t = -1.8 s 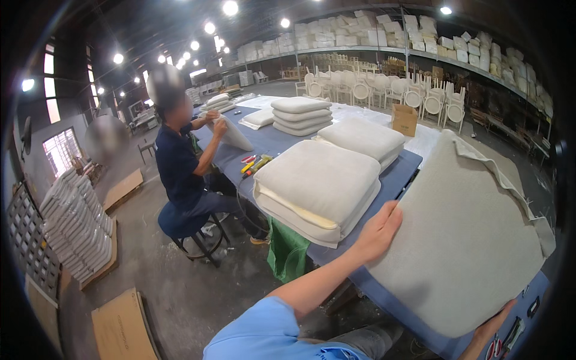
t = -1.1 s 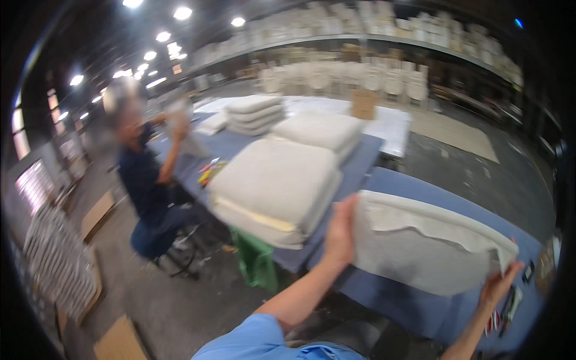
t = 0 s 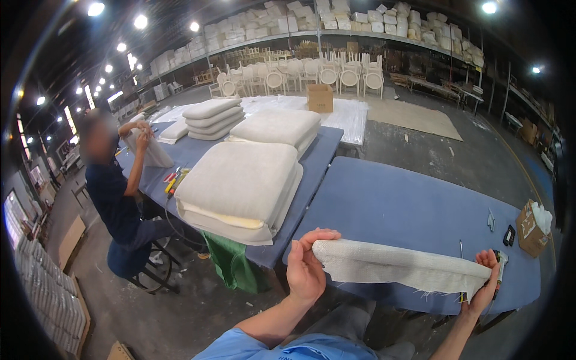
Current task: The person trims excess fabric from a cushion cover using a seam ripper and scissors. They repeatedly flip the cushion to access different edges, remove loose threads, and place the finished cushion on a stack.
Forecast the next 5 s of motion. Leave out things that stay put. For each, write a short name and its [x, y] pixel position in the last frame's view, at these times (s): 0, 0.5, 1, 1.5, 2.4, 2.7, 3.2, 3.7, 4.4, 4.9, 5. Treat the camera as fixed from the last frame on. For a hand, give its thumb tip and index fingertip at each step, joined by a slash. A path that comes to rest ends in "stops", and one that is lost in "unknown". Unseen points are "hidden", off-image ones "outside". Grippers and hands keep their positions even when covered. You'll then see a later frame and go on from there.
light grey fabric seat cushion: [402, 267] [402, 273] [398, 246] [401, 230] [410, 220] [401, 213] [398, 209] [390, 212] [374, 214] stops
left hand: [292, 242]/[330, 236] [314, 239]/[335, 239] [312, 217]/[330, 216] [314, 200]/[333, 201] [346, 170]/[359, 178] [324, 157]/[337, 171] [322, 152]/[330, 172] [292, 155]/[300, 153] [282, 148]/[300, 151] [282, 151]/[303, 157] [280, 152]/[300, 159]
right hand: [499, 266]/[490, 251] [495, 273]/[480, 263] [494, 237]/[480, 231] [495, 224]/[480, 218] [499, 229]/[485, 220] [490, 222]/[474, 214] [487, 219]/[473, 210] [461, 227]/[461, 210] [430, 248]/[446, 221] [434, 248]/[445, 224] [434, 251]/[443, 229]

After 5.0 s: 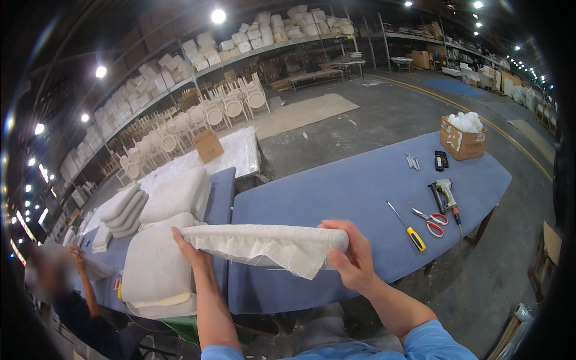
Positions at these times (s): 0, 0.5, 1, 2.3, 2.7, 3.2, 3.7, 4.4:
light grey fabric seat cushion: [265, 247] [268, 264] [267, 263] [305, 244] [317, 257] [324, 290] [326, 289] [372, 222]
left hand: [170, 229]/[189, 226] [169, 241]/[189, 239] [169, 242]/[188, 240] [208, 274]/[230, 259] [230, 293]/[250, 276] [269, 344]/[261, 326] [275, 335]/[268, 315] [326, 296]/[343, 247]
right hand: [328, 252]/[327, 226] [336, 267]/[334, 248] [333, 265]/[330, 245] [400, 183]/[378, 185] [411, 194]/[389, 192] [419, 263]/[404, 251] [404, 289]/[412, 274] [386, 284]/[407, 249]

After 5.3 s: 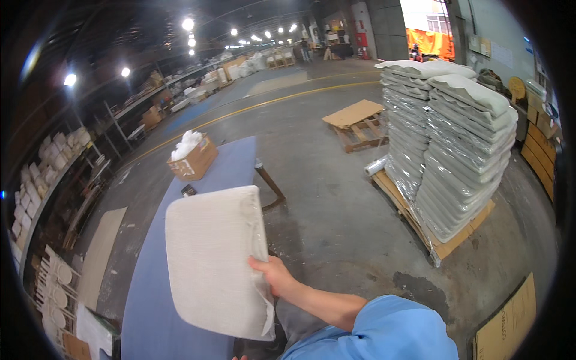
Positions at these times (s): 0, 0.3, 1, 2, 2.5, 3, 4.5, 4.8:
light grey fabric seat cushion: [218, 261] [257, 239] [215, 221] [398, 81] [463, 139] [529, 101] [474, 105] [478, 99]
left hand: outside/[236, 358] [231, 356]/[238, 345] [149, 294]/[162, 286] [333, 91]/[345, 89] [403, 120]/[413, 133] [457, 70]/[477, 95] [481, 127]/[486, 117] [488, 124]/[493, 110]
right hand: [248, 258]/[243, 258] [300, 231]/[288, 233] [283, 233]/[268, 235] [452, 174]/[425, 163] [480, 216]/[476, 208] [496, 171]/[495, 175] [512, 116]/[511, 124] [520, 112]/[514, 119]

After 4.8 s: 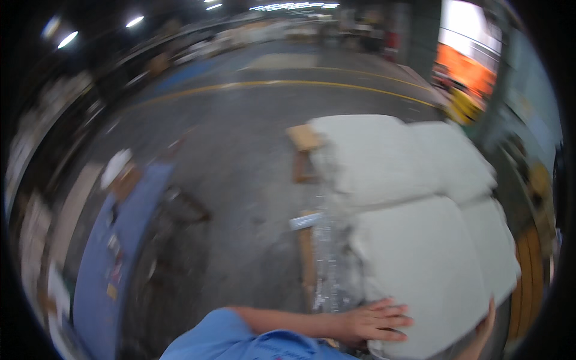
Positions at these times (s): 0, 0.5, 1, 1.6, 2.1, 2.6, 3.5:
light grey fabric seat cushion: [421, 272] [367, 216] hidden hidden hidden hidden hidden
left hand: [377, 341]/[404, 336] [293, 330]/[303, 313] [153, 328]/[152, 317] [113, 345]/[113, 345] outside outside outside
right hand: [493, 294]/[481, 287] [295, 284]/[303, 276] [171, 289]/[179, 281] [110, 311]/[110, 310] [112, 339]/[106, 334] [115, 338]/[109, 332] [125, 336]/[117, 329]

